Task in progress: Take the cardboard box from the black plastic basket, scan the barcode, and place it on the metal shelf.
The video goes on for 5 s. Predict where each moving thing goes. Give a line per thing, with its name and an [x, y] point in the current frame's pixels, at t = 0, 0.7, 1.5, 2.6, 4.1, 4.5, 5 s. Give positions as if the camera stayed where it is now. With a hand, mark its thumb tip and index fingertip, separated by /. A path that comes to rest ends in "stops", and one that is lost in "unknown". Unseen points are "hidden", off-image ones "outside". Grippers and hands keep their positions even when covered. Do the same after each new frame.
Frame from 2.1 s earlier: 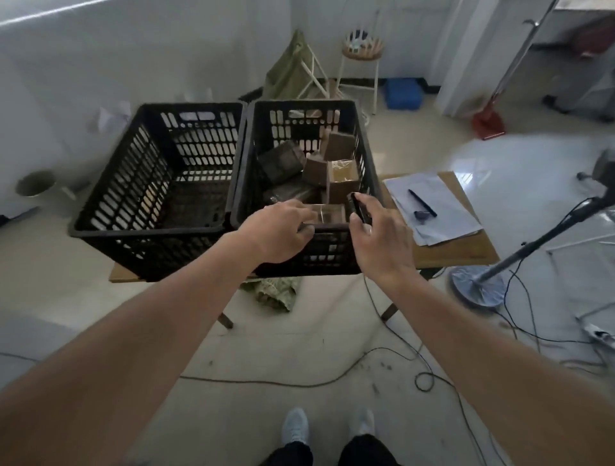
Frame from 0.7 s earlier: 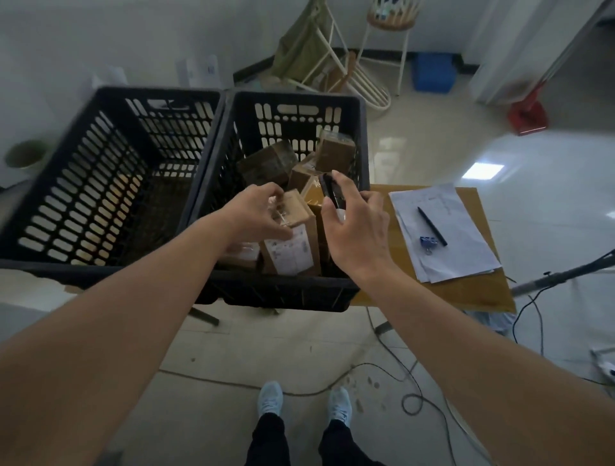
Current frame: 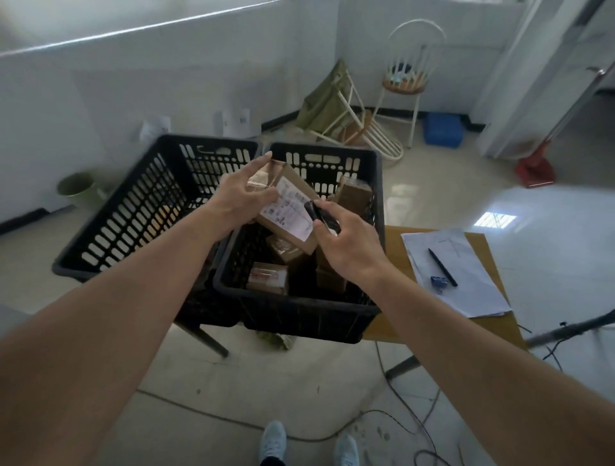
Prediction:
long brown cardboard box with white label: [287, 207] [264, 179] [224, 167] [141, 138] hidden hidden hidden
small black barcode scanner: [322, 217] [288, 224] [276, 139] [191, 114] hidden hidden hidden
left hand: [276, 193]/[274, 152] [248, 181]/[253, 128] [189, 124]/[196, 105] [112, 141]/[83, 86] unknown
right hand: [316, 217]/[318, 195] [280, 228]/[274, 206] [266, 136]/[265, 104] [180, 105]/[167, 73] unknown

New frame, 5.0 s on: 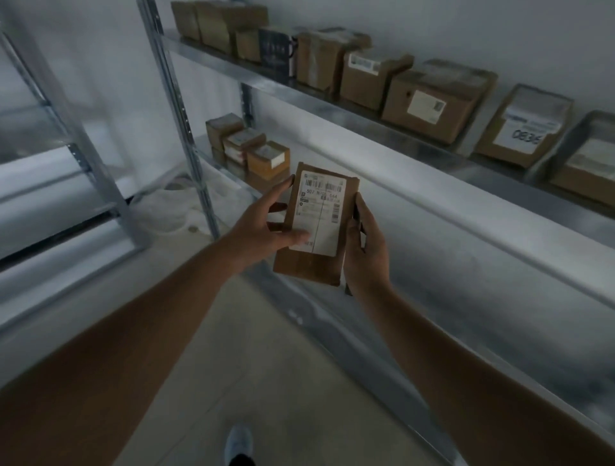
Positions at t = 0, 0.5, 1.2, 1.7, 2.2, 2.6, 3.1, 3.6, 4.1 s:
long brown cardboard box with white label: [318, 224] [276, 186] [294, 177] [301, 181] [298, 178] [292, 169] [293, 166] [293, 166] hidden
small black barcode scanner: [357, 226] [300, 184] [310, 174] [315, 177] [312, 173] [309, 162] [314, 163] [385, 215] outside
left hand: [308, 239]/[294, 182] [260, 183]/[259, 150] [282, 170]/[288, 152] [291, 170]/[298, 159] [289, 166]/[297, 155] [286, 160]/[296, 148] [290, 156]/[303, 149] [357, 196]/[385, 179] outside
right hand: [354, 221]/[360, 199] [296, 176]/[304, 167] [308, 166]/[314, 163] [314, 166]/[318, 167] [311, 165]/[316, 163] [306, 161]/[317, 155] [308, 165]/[323, 156] [376, 216]/[406, 203] outside

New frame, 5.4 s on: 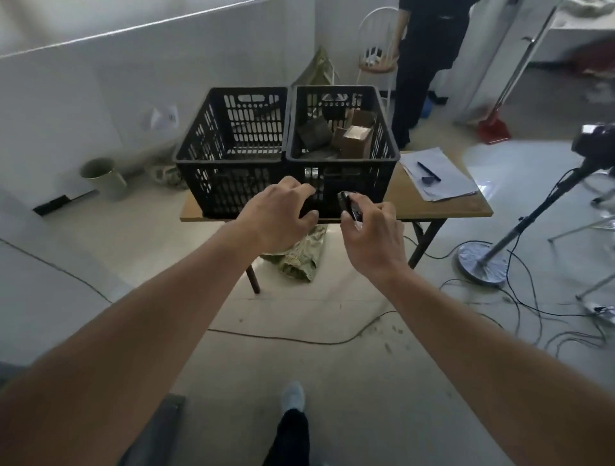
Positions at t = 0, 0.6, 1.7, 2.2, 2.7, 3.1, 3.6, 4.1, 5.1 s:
small yellow-taped box with handwritten label: [357, 142] [357, 142] [350, 146] [345, 122] [334, 116] [334, 115] [328, 104] [314, 89] [293, 64]
small black barcode scanner: [349, 207] [371, 144] [379, 112] [367, 110] [365, 110] [363, 110] [356, 116] [343, 115] [329, 79]
left hand: [318, 210]/[312, 185] [346, 146]/[344, 134] [354, 150]/[339, 125] [337, 134]/[339, 104] [344, 112]/[327, 102] [341, 117]/[326, 104] [324, 105]/[322, 86] [307, 96]/[307, 70] [294, 77]/[278, 41]
right hand: [345, 211]/[353, 193] [367, 145]/[372, 137] [378, 113]/[380, 107] [366, 112]/[368, 105] [363, 112]/[364, 105] [362, 112]/[363, 104] [353, 115]/[349, 108] [342, 115]/[334, 111] [324, 76]/[323, 70]

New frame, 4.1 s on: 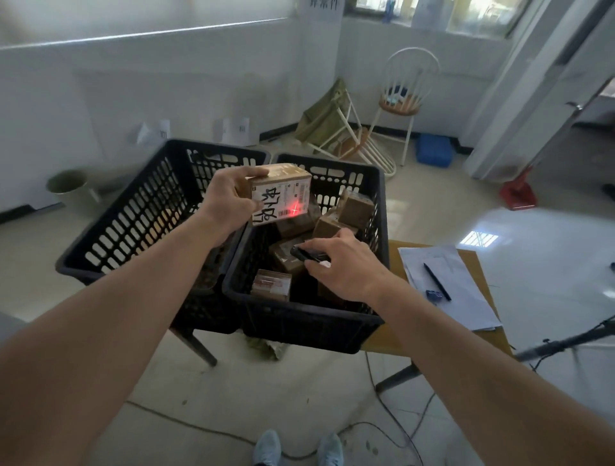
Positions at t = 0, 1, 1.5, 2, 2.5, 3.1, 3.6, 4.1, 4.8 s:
small yellow-taped box with handwritten label: [280, 194] [240, 166] [151, 233] outside hidden hidden hidden hidden hidden
small black barcode scanner: [309, 255] [293, 199] [196, 205] outside hidden hidden hidden hidden hidden
left hand: [265, 206]/[269, 171] [234, 193]/[220, 133] [156, 272]/[98, 200] unknown
right hand: [305, 258]/[298, 240] [283, 198]/[288, 182] [193, 206]/[180, 175] unknown

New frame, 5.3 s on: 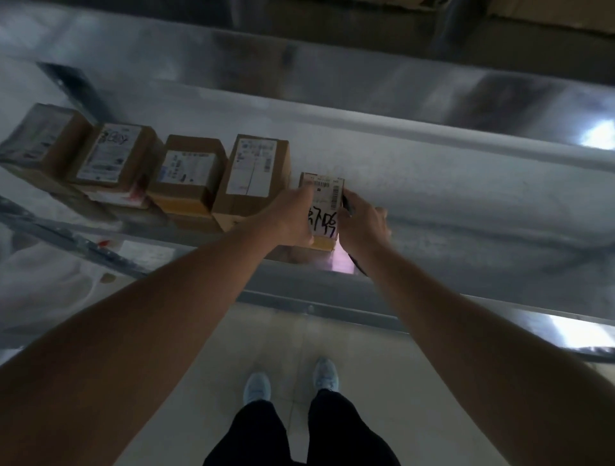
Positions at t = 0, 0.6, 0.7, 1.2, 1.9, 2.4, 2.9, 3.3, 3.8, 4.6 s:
small yellow-taped box with handwritten label: [321, 210] [318, 215] [315, 226] [315, 226] hidden hidden hidden hidden hidden hidden
small black barcode scanner: [345, 205] [368, 196] [377, 199] [580, 291] hidden hidden hidden hidden hidden hidden
left hand: [312, 242]/[313, 190] [325, 217]/[328, 185] [333, 216]/[337, 184] [510, 289]/[519, 230] unknown
right hand: [350, 205]/[341, 187] [369, 200]/[371, 182] [377, 203]/[385, 181] [583, 307]/[593, 258] unknown

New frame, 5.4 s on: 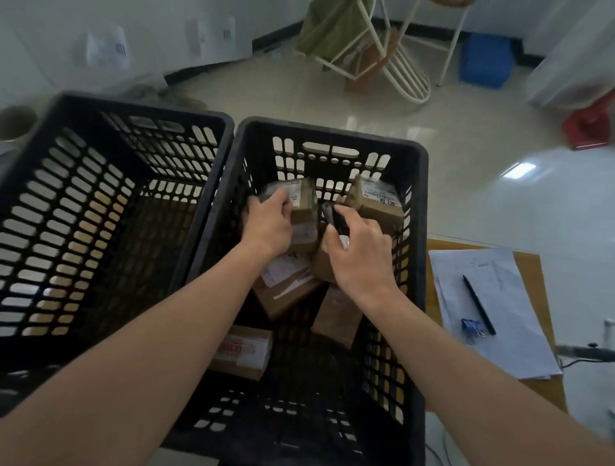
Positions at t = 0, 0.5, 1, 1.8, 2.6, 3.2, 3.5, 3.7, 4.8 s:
olive-brown taped cardboard box with white label: [292, 208] [300, 212] [298, 222] [262, 166] [148, 153] [41, 114] outside outside hidden
small black barcode scanner: [335, 218] [352, 218] [349, 230] [303, 238] [180, 295] [140, 138] outside outside hidden
left hand: [291, 205]/[291, 210] [306, 204]/[280, 208] [296, 226]/[285, 218] [242, 214]/[217, 152] [83, 191]/[66, 115] outside outside unknown
right hand: [331, 225]/[338, 205] [347, 227]/[354, 204] [344, 236]/[349, 208] [308, 250]/[297, 197] [173, 313]/[162, 249] [124, 151]/[112, 42] outside outside unknown

